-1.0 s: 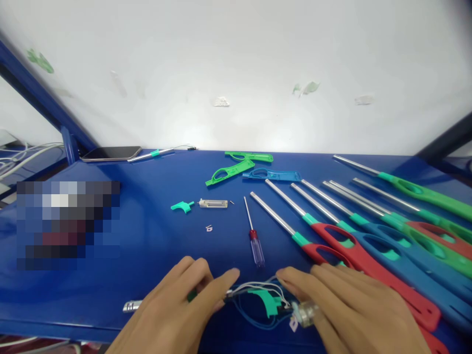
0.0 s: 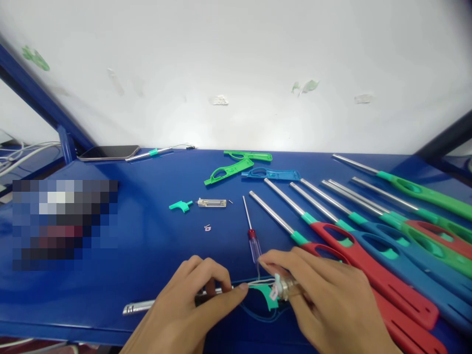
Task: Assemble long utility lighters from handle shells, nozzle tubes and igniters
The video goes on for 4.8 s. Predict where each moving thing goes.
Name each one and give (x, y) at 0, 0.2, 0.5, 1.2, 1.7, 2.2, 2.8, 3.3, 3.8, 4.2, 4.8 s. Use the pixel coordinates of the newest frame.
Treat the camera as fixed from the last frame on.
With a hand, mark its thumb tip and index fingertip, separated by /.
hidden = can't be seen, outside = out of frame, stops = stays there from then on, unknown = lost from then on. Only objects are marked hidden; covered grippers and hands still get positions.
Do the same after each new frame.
blue lighter body with metal nozzle tube and green trigger: (254, 298) (254, 297) (255, 297) (255, 297) (254, 297) (255, 296) (269, 300) (272, 302) stops
clear gas tank with valve: (287, 287) (291, 288) (291, 287) (276, 272) (257, 265) (281, 265) (286, 268) (299, 276) (299, 277) (299, 277) (295, 282)
left hand: (206, 295)/(253, 287) (208, 297)/(250, 281) (206, 297)/(252, 284) (214, 297)/(242, 302) (217, 292)/(245, 299) (207, 301)/(250, 296) (258, 269)/(277, 271) (260, 270)/(278, 277) (260, 274)/(279, 280) (264, 272)/(278, 281) (265, 280)/(276, 285)
right hand: (290, 265)/(264, 264) (279, 268)/(264, 271) (278, 269)/(262, 275) (269, 268)/(269, 284) (261, 258)/(267, 284) (277, 262)/(285, 285) (278, 273)/(280, 285) (314, 281)/(286, 274) (308, 285)/(281, 262) (307, 284)/(280, 270) (320, 289)/(283, 272)

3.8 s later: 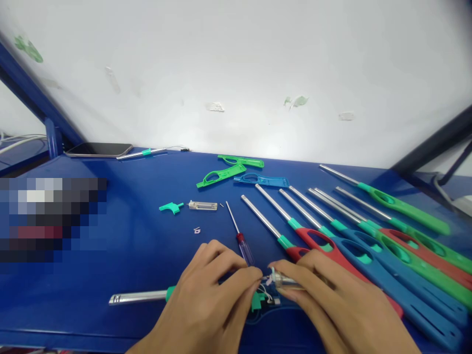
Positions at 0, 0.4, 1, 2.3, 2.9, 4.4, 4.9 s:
clear gas tank with valve: (283, 280) (283, 281) (279, 285) (275, 287) (276, 286) (280, 295) (284, 296)
left hand: (246, 276)/(263, 283) (249, 274)/(262, 284) (250, 282)/(261, 288) (241, 288)/(261, 292) (248, 282)/(263, 288) (253, 317)/(267, 298) (247, 302)/(266, 296)
right hand: (291, 288)/(267, 266) (290, 287)/(266, 274) (300, 292)/(268, 276) (292, 293)/(263, 279) (292, 292)/(264, 277) (301, 328)/(279, 286) unknown

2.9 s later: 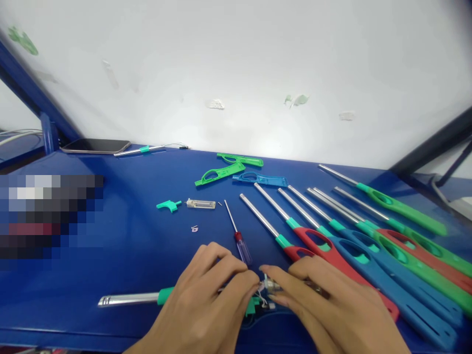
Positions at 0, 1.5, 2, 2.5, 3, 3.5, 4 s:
blue lighter body with metal nozzle tube and green trigger: (251, 309) (245, 299) (245, 297) (234, 294) stops
clear gas tank with valve: (273, 285) (277, 295) (281, 296) (285, 297) stops
green handle shell half: (221, 173) (221, 173) (221, 173) (221, 173) (210, 174) (201, 168) (198, 189)
left hand: (244, 281)/(260, 287) (249, 316)/(263, 297) (243, 301)/(263, 295) (215, 260)/(230, 251) (150, 197)/(159, 191) (141, 194)/(153, 188) (151, 201)/(160, 194)
right hand: (289, 292)/(261, 276) (296, 328)/(276, 286) unknown

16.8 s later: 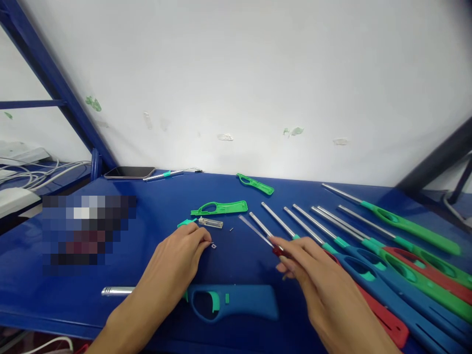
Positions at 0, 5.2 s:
blue lighter body with metal nozzle tube and green trigger: (209, 300) (195, 275)
blue handle shell half: (236, 301) (207, 268)
left hand: (205, 239)/(208, 249) (246, 291)/(277, 264)

